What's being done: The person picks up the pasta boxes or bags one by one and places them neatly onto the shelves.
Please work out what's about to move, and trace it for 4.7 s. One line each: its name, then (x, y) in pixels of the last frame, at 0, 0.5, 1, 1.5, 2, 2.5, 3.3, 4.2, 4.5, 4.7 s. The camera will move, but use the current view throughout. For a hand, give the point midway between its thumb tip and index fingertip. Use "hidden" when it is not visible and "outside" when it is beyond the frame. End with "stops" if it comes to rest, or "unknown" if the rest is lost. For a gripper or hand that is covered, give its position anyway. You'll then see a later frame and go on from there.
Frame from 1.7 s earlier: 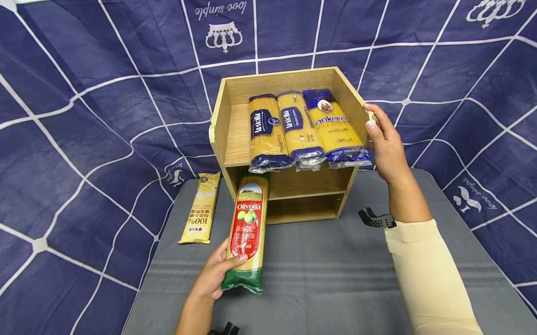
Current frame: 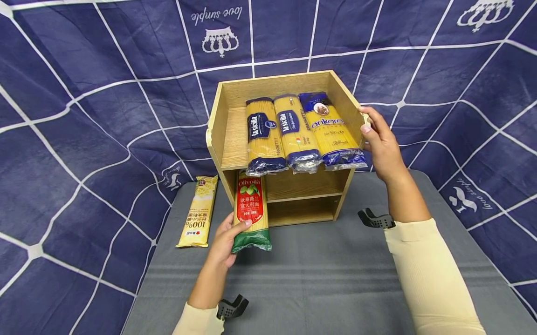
green and red Olivoila spaghetti bag: (250, 203) (250, 201) (249, 200) (250, 196) (249, 191) stops
left hand: (244, 217) (242, 216) (246, 229) (245, 221) (243, 212) (240, 213) (232, 200) (228, 209) (219, 212) (214, 213)

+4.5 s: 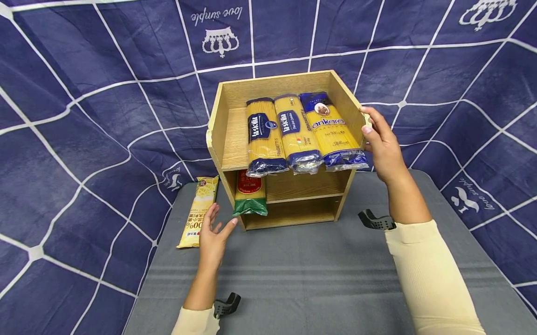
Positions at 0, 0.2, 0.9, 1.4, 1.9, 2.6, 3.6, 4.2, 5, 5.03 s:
yellow 100% durum pasta bag: (199, 211) (199, 211) (201, 210) (201, 212) (201, 212) (201, 213) (203, 218) (205, 220) stops
left hand: (220, 212) (214, 214) (194, 222) (185, 227) (182, 229) (183, 231) (197, 241) (203, 241) stops

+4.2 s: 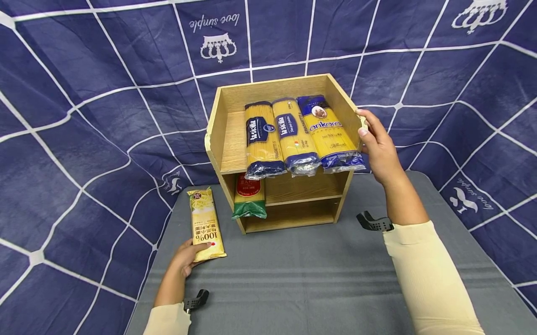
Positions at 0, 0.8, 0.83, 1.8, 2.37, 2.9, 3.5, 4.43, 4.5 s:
yellow 100% durum pasta bag: (205, 223) (206, 226) (206, 227) (206, 224) (205, 230) (204, 237) (203, 248) (216, 255) (218, 255)
left hand: (203, 244) (205, 248) (205, 248) (205, 251) (203, 263) (199, 274) (197, 287) (204, 297) (205, 297)

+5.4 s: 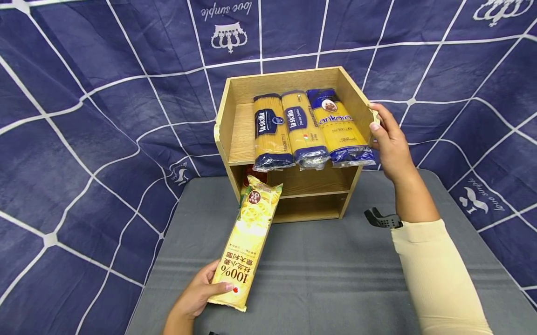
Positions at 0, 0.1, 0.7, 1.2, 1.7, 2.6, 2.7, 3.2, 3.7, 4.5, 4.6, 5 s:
yellow 100% durum pasta bag: (248, 242) (250, 242) (264, 233) (273, 227) (278, 219) (285, 206) (286, 205) (289, 198) stops
left hand: (230, 280) (233, 278) (250, 267) (262, 259) (270, 248) (283, 230) (285, 229) (288, 220) (286, 215) (272, 227) (274, 229) (287, 233)

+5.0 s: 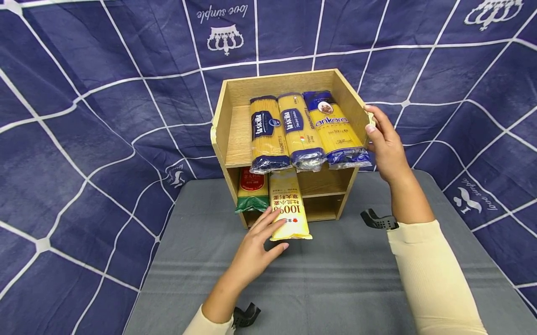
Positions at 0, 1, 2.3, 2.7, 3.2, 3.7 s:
yellow 100% durum pasta bag: (287, 196) (286, 190) (285, 183) stops
left hand: (284, 235) (283, 218) (280, 197) stops

